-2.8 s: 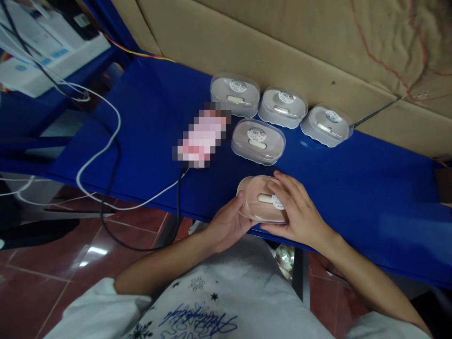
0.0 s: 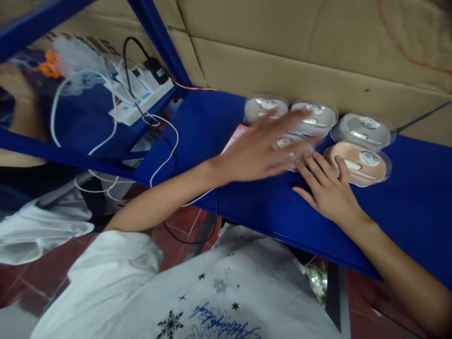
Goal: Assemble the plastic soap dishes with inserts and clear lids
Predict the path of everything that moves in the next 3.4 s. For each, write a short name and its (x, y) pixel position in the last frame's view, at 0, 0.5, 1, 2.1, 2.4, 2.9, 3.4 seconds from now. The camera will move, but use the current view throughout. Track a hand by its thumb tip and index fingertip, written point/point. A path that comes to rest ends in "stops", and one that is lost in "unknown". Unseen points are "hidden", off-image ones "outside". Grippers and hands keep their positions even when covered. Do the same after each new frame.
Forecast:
left hand: (299, 161)/(316, 142) (236, 101)/(235, 93) (232, 107)/(223, 91) unknown
right hand: (297, 187)/(295, 161) (305, 188)/(318, 158) (317, 187)/(335, 159) (288, 199)/(282, 178) (290, 197)/(283, 181) (302, 196)/(308, 204) (311, 190)/(310, 199)

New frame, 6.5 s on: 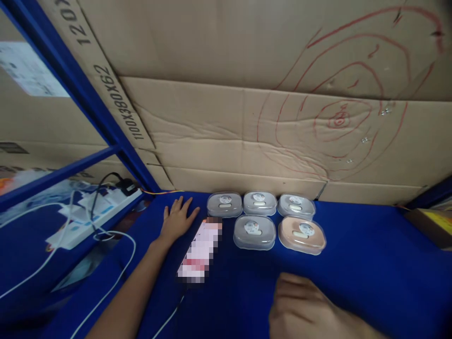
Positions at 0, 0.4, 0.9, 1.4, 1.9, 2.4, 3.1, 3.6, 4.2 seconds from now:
gray soap dish insert: (225, 205) (225, 205) (225, 205) (227, 205) (226, 197) (260, 315) outside outside (276, 337)
clear lid with sticker: (225, 202) (225, 202) (225, 202) (226, 202) (225, 194) (259, 308) (257, 267) (249, 265) (249, 265)
left hand: (196, 208)/(191, 199) (197, 209)/(191, 199) (198, 209)/(192, 198) (224, 216)/(219, 185) (223, 211)/(219, 183) outside/(236, 277) outside/(242, 304) outside/(253, 296) outside/(263, 300)

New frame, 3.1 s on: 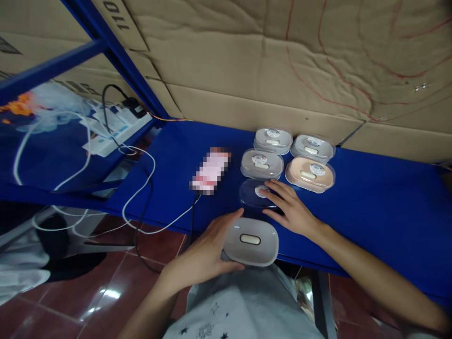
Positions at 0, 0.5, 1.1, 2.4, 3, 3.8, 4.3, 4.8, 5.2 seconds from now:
gray soap dish insert: (250, 241) (259, 238) (265, 236) (266, 235) (266, 235) stops
clear lid with sticker: (257, 193) (250, 191) (250, 191) (250, 191) (250, 191) (250, 191) (250, 191) (250, 191) (244, 191)
gray soap dish with clear lid: (262, 164) (262, 164) (255, 159) (259, 164) (259, 163) (229, 135) stops
left hand: (241, 273)/(241, 213) (252, 263)/(250, 210) (257, 263)/(258, 214) (260, 262)/(261, 215) (261, 262)/(263, 217) (262, 265)/(262, 219) (262, 264)/(262, 219) (262, 264)/(261, 218) (261, 261)/(260, 217)
right hand: (265, 212)/(258, 191) (272, 198)/(266, 175) (250, 173)/(248, 144) (255, 175)/(255, 150) (254, 175)/(256, 150) (224, 145)/(225, 123) (220, 141)/(223, 119) (219, 135)/(220, 122) (244, 201)/(234, 186)

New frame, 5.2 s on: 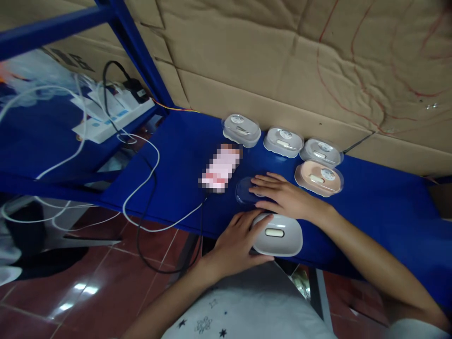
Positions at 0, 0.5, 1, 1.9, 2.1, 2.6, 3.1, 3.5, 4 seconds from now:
peach soap dish insert: (319, 178) (319, 178) (319, 178) (320, 176) (319, 189) (320, 199) (320, 199) (315, 204) (316, 208)
clear lid with sticker: (321, 175) (321, 175) (321, 175) (322, 173) (323, 185) (333, 178) (321, 173) (324, 176) (324, 176)
gray soap dish insert: (276, 234) (275, 226) (278, 222) (272, 187) stops
clear lid with sticker: (254, 190) (280, 164) stops
left hand: (271, 260)/(272, 217) (270, 247)/(264, 202) (266, 244)/(254, 196) (244, 240)/(265, 225) (247, 235)/(264, 216) (255, 232)/(263, 208) (255, 230)/(262, 208) (256, 231)/(262, 208) (258, 233)/(265, 216)
right hand: (258, 201)/(247, 184) (284, 232)/(269, 216) (280, 242)/(270, 227) (309, 192)/(313, 166) (316, 200)/(314, 177) (330, 192)/(329, 170) (319, 182)/(312, 171) (308, 214)/(305, 188) (312, 226)/(311, 200)

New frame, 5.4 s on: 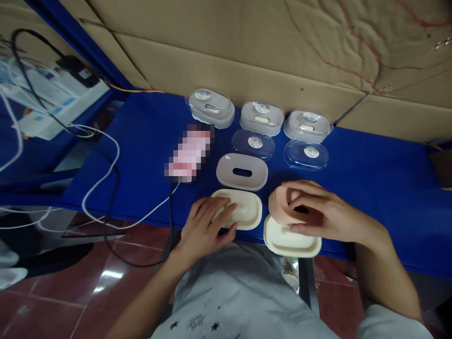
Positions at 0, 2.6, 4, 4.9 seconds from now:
peach soap dish insert: (295, 206) (294, 181) stops
cream soap dish base: (292, 237) (339, 238) (290, 226) (290, 226)
gray soap dish insert: (242, 172) (242, 172) (237, 171) (230, 195)
cream soap dish base: (237, 209) (234, 209) (227, 213) (230, 196)
left hand: (232, 219)/(237, 207) (227, 227)/(233, 209) (231, 234)/(217, 190) (228, 214)/(199, 170)
right hand: (291, 229)/(290, 214) (335, 233)/(347, 216) (247, 195)/(238, 180) (244, 212)/(232, 203)

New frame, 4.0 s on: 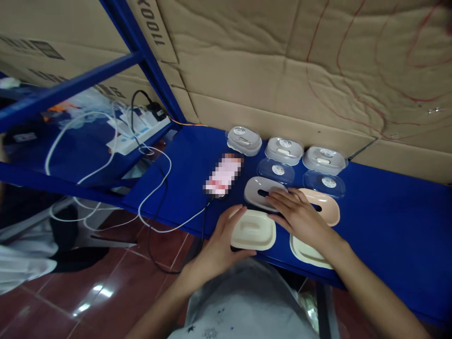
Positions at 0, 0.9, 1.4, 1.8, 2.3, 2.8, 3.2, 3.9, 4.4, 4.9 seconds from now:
gray soap dish insert: (265, 193) (260, 212) stops
clear lid with sticker: (275, 170) (275, 170) (275, 170) (274, 175) (272, 174) (259, 206) stops
cream soap dish base: (252, 230) (259, 214) (256, 211) (257, 211) (258, 210) hidden hidden hidden hidden hidden
left hand: (253, 252)/(246, 208) (257, 230)/(235, 189) (239, 202)/(253, 201) (236, 199)/(254, 199) (241, 204)/(256, 202) (235, 202)/(256, 201) (236, 203)/(252, 201) (234, 204)/(251, 199) (237, 204)/(253, 201) (234, 198)/(257, 200)
right hand: (270, 215)/(263, 200) (268, 231)/(258, 221) (274, 228)/(261, 213) (276, 189)/(273, 174) (276, 191)/(273, 169) (270, 229)/(256, 199) (267, 233)/(251, 198) (292, 232)/(278, 187) (270, 233)/(254, 190) (263, 234)/(252, 192)

